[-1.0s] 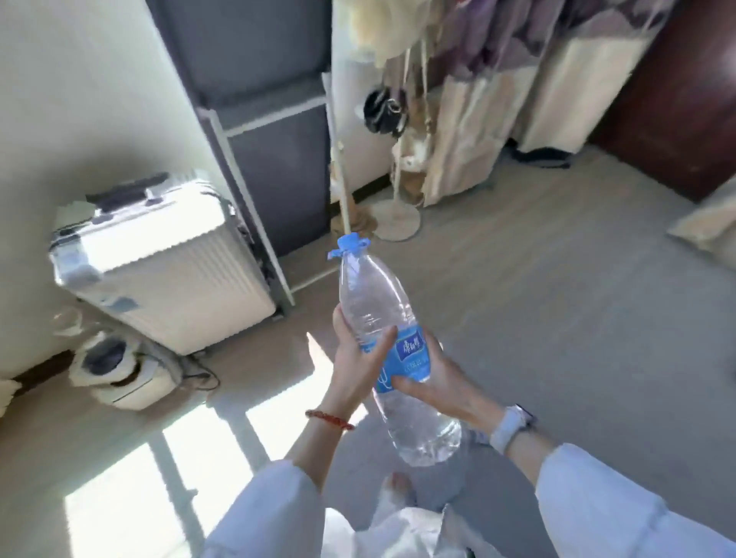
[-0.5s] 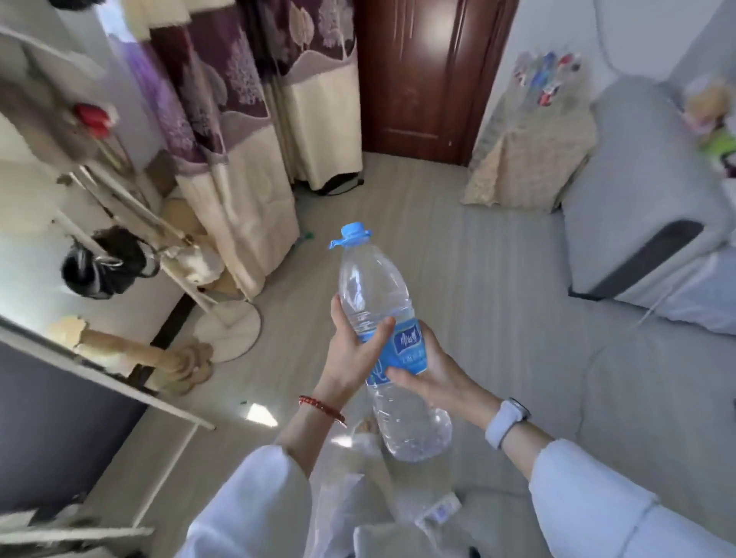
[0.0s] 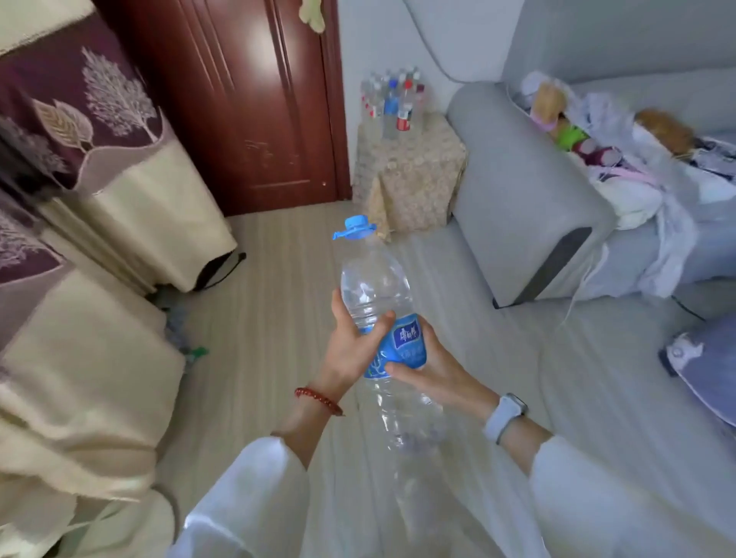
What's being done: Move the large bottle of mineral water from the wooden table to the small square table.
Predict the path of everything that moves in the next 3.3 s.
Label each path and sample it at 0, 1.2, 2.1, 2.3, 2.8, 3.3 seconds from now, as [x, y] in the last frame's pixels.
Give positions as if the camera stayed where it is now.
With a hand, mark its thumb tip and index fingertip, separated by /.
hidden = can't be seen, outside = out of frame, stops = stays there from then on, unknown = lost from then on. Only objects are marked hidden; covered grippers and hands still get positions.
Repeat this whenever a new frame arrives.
large clear water bottle with blue cap and label: [389, 339] [440, 67] [444, 81] [443, 85] [448, 73] [438, 70]
left hand: [392, 306]/[358, 280] [444, 47]/[434, 54] [451, 84]/[439, 71] [450, 84]/[437, 75] [450, 68]/[450, 59] [439, 64]/[437, 55]
right hand: [387, 358]/[399, 315] [435, 78]/[444, 58] [439, 98]/[448, 82] [442, 96]/[447, 82] [445, 88]/[449, 73] [435, 83]/[437, 73]

